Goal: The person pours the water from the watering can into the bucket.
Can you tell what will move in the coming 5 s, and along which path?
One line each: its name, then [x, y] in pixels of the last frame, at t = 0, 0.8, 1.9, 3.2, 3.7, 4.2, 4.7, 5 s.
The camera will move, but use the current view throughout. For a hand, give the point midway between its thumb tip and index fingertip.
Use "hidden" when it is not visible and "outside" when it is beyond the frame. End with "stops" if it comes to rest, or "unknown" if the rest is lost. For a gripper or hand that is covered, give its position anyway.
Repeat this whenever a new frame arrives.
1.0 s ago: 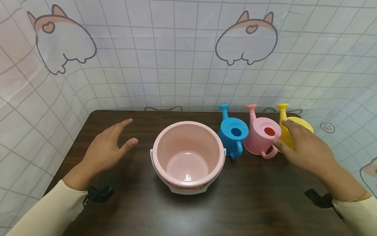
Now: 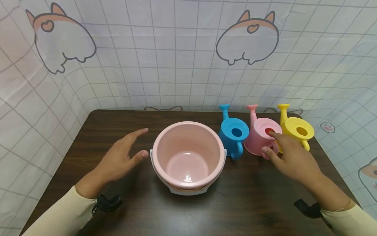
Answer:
left hand: [150, 139] [159, 147] [163, 149] stops
right hand: [262, 141] [249, 146] [237, 150] [234, 152] [237, 150] [243, 147] [246, 146] [251, 145]

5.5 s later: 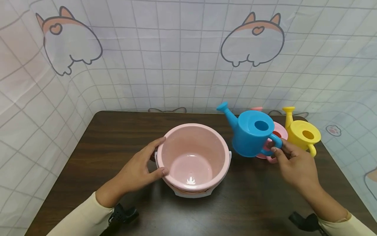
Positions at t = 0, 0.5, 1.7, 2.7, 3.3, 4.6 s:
blue watering can: [252, 134] [256, 135] [261, 145] [257, 149] stops
right hand: [268, 142] [277, 143] [285, 150] [285, 146] [284, 145] [281, 139]

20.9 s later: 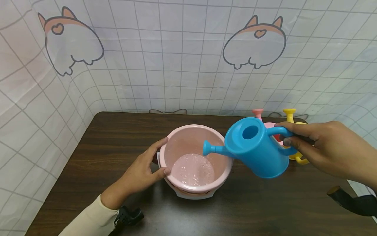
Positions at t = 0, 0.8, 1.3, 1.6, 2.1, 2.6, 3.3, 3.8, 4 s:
blue watering can: [256, 147] [256, 147] [256, 147] [256, 147] [255, 147] [253, 147] [249, 146] stops
right hand: [279, 136] [278, 136] [278, 136] [277, 136] [277, 136] [273, 136] [268, 135] stops

